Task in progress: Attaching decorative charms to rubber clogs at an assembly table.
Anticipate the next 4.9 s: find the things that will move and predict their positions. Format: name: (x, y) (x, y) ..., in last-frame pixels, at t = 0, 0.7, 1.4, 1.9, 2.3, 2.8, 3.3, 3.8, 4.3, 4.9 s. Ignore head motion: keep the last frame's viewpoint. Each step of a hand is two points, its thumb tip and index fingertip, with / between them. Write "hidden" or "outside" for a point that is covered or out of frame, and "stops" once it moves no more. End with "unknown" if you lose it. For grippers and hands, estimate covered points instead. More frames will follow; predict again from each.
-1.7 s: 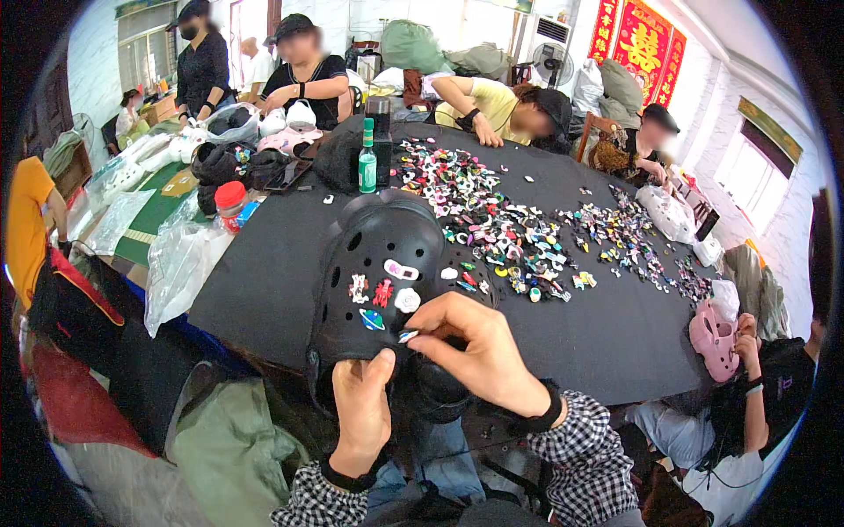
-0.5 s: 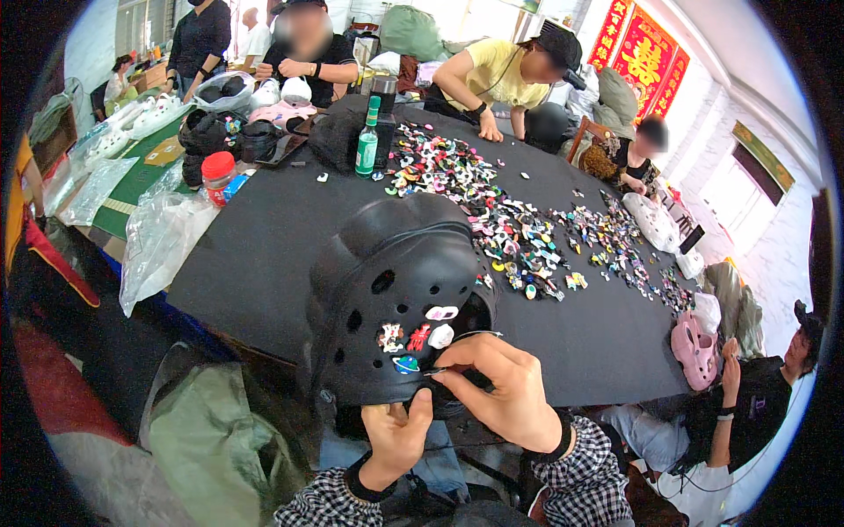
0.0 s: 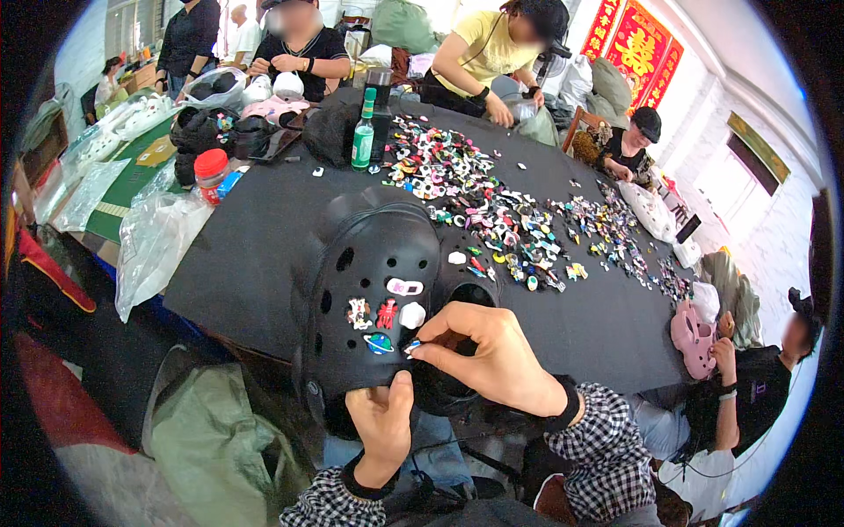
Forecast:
black rubber clog: (371, 303) (366, 305) (355, 306) (352, 310) (341, 316) (342, 314) (334, 305) (325, 281) (340, 292) (316, 316)
small blue and white charm: (411, 347) (408, 333) (387, 334) (375, 336) (357, 347) (396, 334) (371, 328) (345, 322) (359, 326) (374, 341)
left hand: (401, 377)/(381, 348) (402, 365)/(400, 356) (393, 364)/(394, 355) (390, 366)/(394, 358) (369, 360)/(365, 346) (394, 346)/(385, 340) (374, 328)/(364, 325) (334, 295)/(333, 292) (342, 335)/(340, 310) (352, 349)/(340, 341)
right hand: (421, 352)/(426, 338) (413, 339)/(434, 315) (403, 334)/(367, 202) (397, 327)/(357, 206) (377, 341)/(343, 223) (413, 335)/(378, 242) (394, 329)/(351, 301) (359, 324)/(351, 299) (373, 326)/(371, 314) (391, 338)/(389, 325)

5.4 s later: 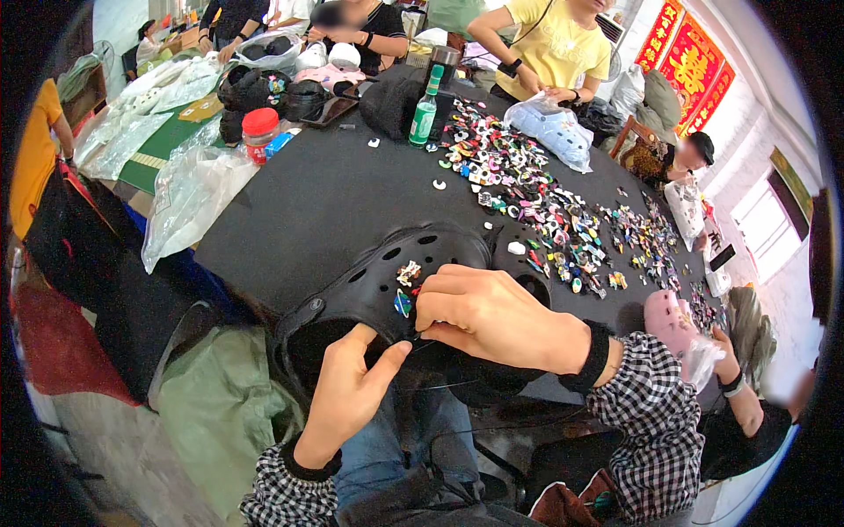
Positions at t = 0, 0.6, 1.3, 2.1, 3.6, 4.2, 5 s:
black rubber clog: (372, 300) (373, 302) (369, 302) (359, 310) (392, 237) (373, 250) (373, 250)
black rubber clog: (518, 270) (518, 270) (518, 270) (518, 270) (518, 270) (518, 270) (477, 299)
small blue and white charm: (417, 337) hidden hidden hidden (379, 217) (417, 225) (417, 225)
left hand: (406, 345)/(393, 341) (412, 350)/(402, 337) (415, 347)/(401, 336) (412, 358)/(398, 342) (370, 254)/(360, 242) (519, 327)/(526, 310) (501, 382)/(481, 367)
right hand: (432, 336)/(436, 326) (432, 340)/(427, 323) (437, 346)/(421, 319) (418, 332)/(367, 278) outside (543, 502)/(543, 479) (603, 260)/(596, 256)

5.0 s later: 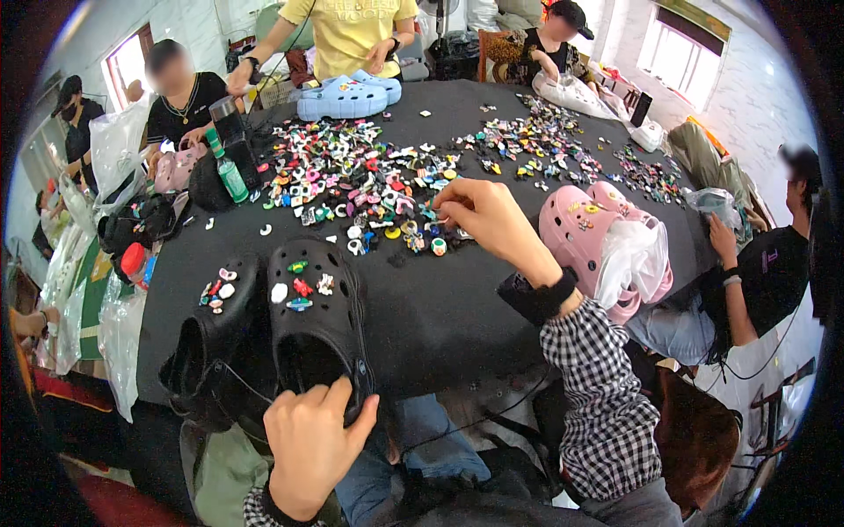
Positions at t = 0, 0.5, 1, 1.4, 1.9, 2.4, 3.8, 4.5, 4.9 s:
black rubber clog: (316, 329) (320, 335) (324, 331) (322, 330) (330, 336) (328, 335) (324, 351) (323, 334) (323, 354)
small dark blue charm: hidden hidden hidden hidden (439, 194) (366, 327) (403, 212) hidden hidden
left hand: (369, 404)/(339, 398) (377, 413)/(349, 404) (376, 414)/(352, 403) (378, 414)/(353, 402) (384, 417)/(361, 406) (375, 417)/(342, 380) (327, 360)/(334, 337) (323, 356)/(327, 324) (328, 369)/(332, 337)
right hand: (447, 208)/(442, 207) (439, 225)/(434, 224) (457, 217)/(452, 211) (445, 222)/(438, 216) (448, 200)/(436, 185) (369, 340)/(358, 329) (410, 220)/(411, 208) (383, 233)/(381, 224) (405, 233)/(402, 230)

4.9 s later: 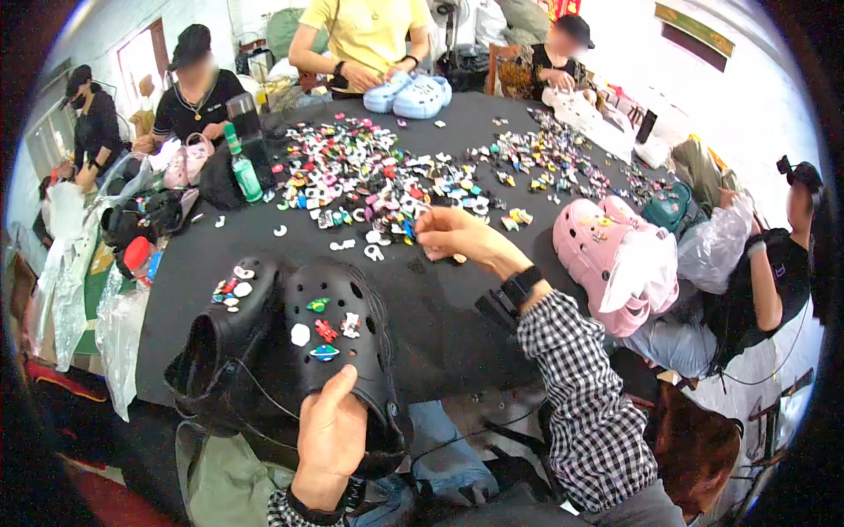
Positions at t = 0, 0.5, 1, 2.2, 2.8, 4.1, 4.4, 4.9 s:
black rubber clog: (340, 356) (341, 350) (339, 350) (352, 353) (350, 354) (344, 358) (351, 356) (357, 354)
blue dolphin charm: hidden hidden hidden (435, 260) (370, 355) (372, 363) (377, 365) (382, 377)
left hand: (347, 370)/(349, 339) (355, 366)/(355, 339) (350, 369)/(356, 347) (375, 378)/(371, 351) (376, 383)/(375, 360) (380, 393)/(379, 374) (386, 394)/(380, 372) (388, 408)/(384, 379)
right hand: (419, 238)/(416, 235) (435, 226)/(429, 222) (440, 215)/(429, 215) (441, 260)/(429, 251) (379, 356)/(379, 343) (380, 359)/(380, 299) (382, 363)/(342, 259) (390, 380)/(382, 274)

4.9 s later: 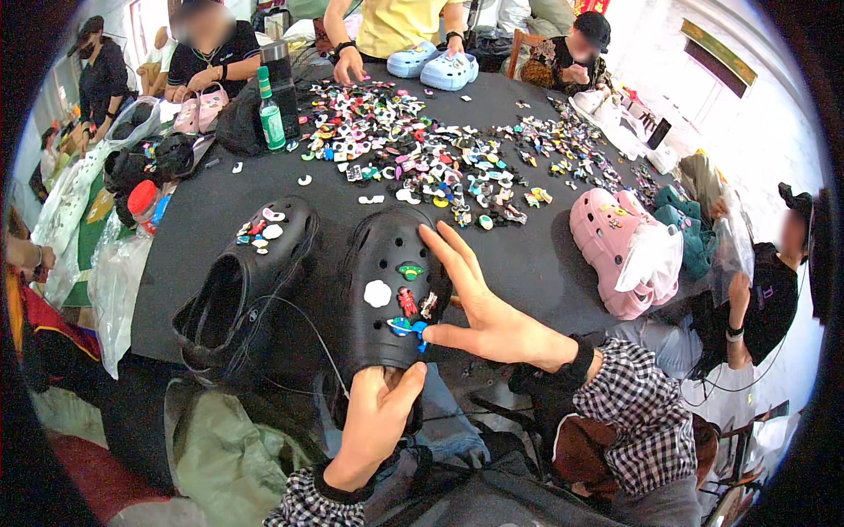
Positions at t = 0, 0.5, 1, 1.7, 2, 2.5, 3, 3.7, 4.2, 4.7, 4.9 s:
black rubber clog: (393, 310) (380, 313) (359, 313) (377, 334) (371, 344) (361, 346) (368, 337) (369, 341) (370, 341) (367, 346) (374, 335)
blue dolphin charm: (419, 333) (400, 330) (374, 336) (394, 358) (394, 367) (383, 361) (373, 370) (373, 377) (369, 369) (380, 373) (390, 364)
left hand: (422, 366)/(417, 337) (401, 362)/(398, 350) (376, 357)/(369, 334) (393, 367)/(386, 344) (397, 370)/(379, 336) (394, 372)/(373, 340) (401, 393)/(389, 362) (396, 388)/(382, 358) (396, 396)/(380, 363) (392, 388)/(384, 359) (392, 386)/(389, 361)
right hand: (426, 338)/(430, 229) (402, 334)/(435, 245) (380, 341)/(424, 245) (404, 361)/(438, 251) (410, 370)/(333, 287) (403, 360)/(313, 299) (400, 364)/(325, 311) (394, 358)/(329, 317) (381, 343)/(330, 314) (397, 362)/(326, 293) (413, 362)/(401, 265)

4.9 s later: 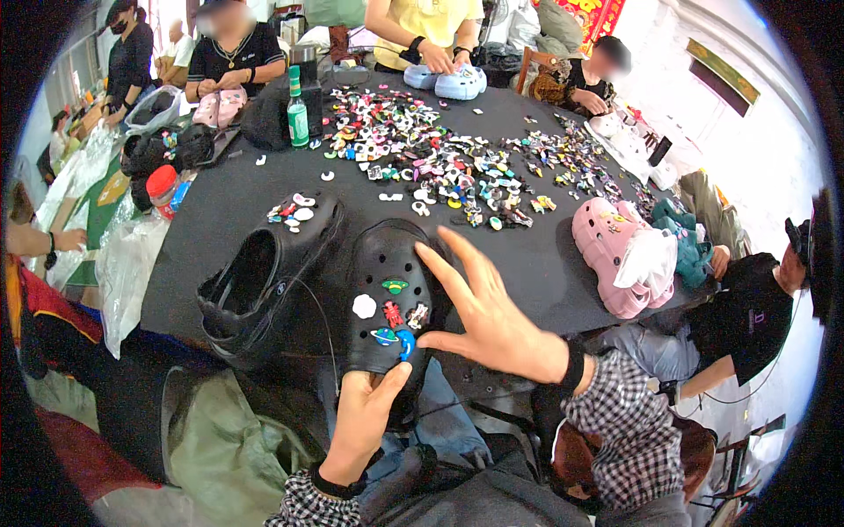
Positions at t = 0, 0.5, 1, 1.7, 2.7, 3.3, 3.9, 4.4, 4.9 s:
black rubber clog: (268, 277) (268, 277) (268, 277) (272, 268) (289, 259) stops
black rubber clog: (392, 316) (398, 297) (396, 271) (390, 278) (398, 274) (383, 295) stops
small blue and white charm: (291, 223) (291, 223) (291, 223) (293, 224) (312, 214) stops
blue dolphin charm: (406, 343) (405, 295) (412, 262) (412, 251) (410, 292) (391, 312) (396, 318) stops
left hand: (405, 366)/(403, 344) (401, 331)/(403, 310) (352, 352)/(363, 319) (233, 331)/(212, 291) (381, 351)/(388, 315) (376, 308)/(389, 292) (382, 316)/(384, 301) (392, 325)/(389, 301) (395, 319)/(394, 294)
right hand: (426, 344)/(423, 248) (409, 433)/(413, 384) (400, 399)/(406, 368) (405, 392)/(412, 353) (411, 404)/(405, 393) (473, 341)/(455, 314) (459, 205)/(454, 191) (472, 191)/(462, 180) (430, 192)/(421, 180)

